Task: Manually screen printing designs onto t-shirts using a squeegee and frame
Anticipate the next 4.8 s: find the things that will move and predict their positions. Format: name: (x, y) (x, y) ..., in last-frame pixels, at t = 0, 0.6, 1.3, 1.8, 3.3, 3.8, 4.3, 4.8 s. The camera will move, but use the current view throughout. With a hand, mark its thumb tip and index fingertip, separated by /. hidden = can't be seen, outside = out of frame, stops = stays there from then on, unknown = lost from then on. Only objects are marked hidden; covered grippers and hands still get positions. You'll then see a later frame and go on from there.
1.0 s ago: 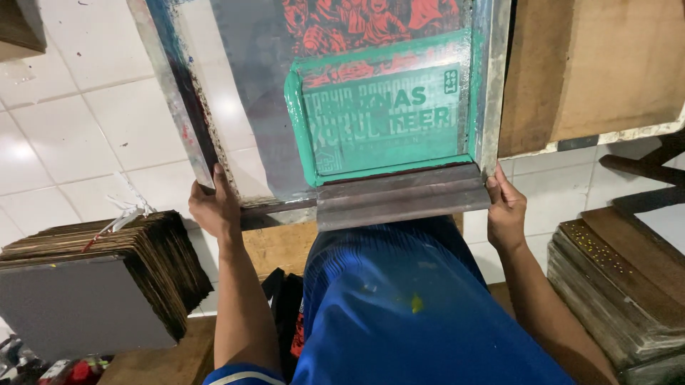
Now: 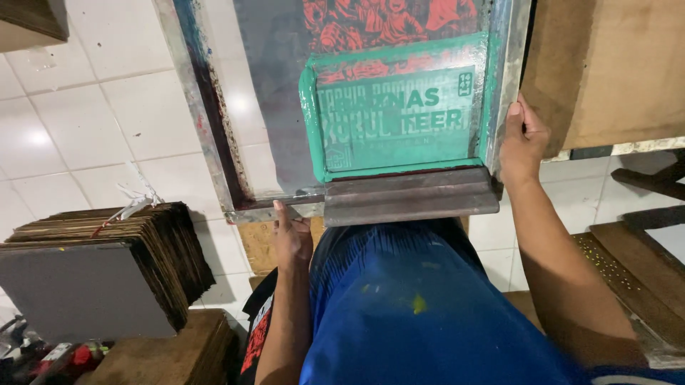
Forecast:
metal screen printing frame with green ink: (351, 77) (344, 76) (343, 84) (339, 83) (348, 84) (350, 83) (364, 78) (357, 77)
dark wooden squeegee: (410, 199) (410, 199) (410, 199) (410, 199) (410, 199) (409, 199) (420, 182) (418, 38)
left hand: (270, 195)/(286, 209) (275, 204)/(282, 210) (274, 200)/(285, 215) (275, 206)/(285, 219) (308, 204)/(309, 212) (309, 200)/(309, 207) (318, 200)/(311, 201) (310, 203)/(315, 211)
right hand: (516, 106)/(519, 90) (513, 105)/(518, 89) (512, 106)/(515, 89) (514, 109)/(517, 89) (516, 107)/(516, 89) (405, 216)/(393, 201) (415, 194)/(416, 182) (410, 52)/(416, 34)

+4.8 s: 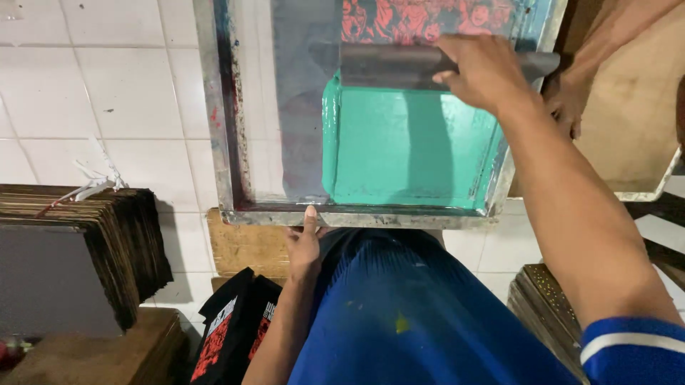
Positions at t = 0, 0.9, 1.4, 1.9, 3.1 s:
metal screen printing frame with green ink: (375, 91) (360, 94) (373, 86) (372, 97) (375, 95)
dark wooden squeegee: (444, 65) (422, 171) (443, 98) (423, 173) (411, 221)
left hand: (310, 209)/(312, 217) (314, 211)/(305, 214) (312, 204)/(302, 213) (309, 209)/(301, 209) (236, 147)/(228, 172)
right hand: (438, 77)/(446, 61) (420, 170)/(415, 164) (439, 110)/(433, 94) (425, 181)/(414, 167) (520, 205)/(506, 207)

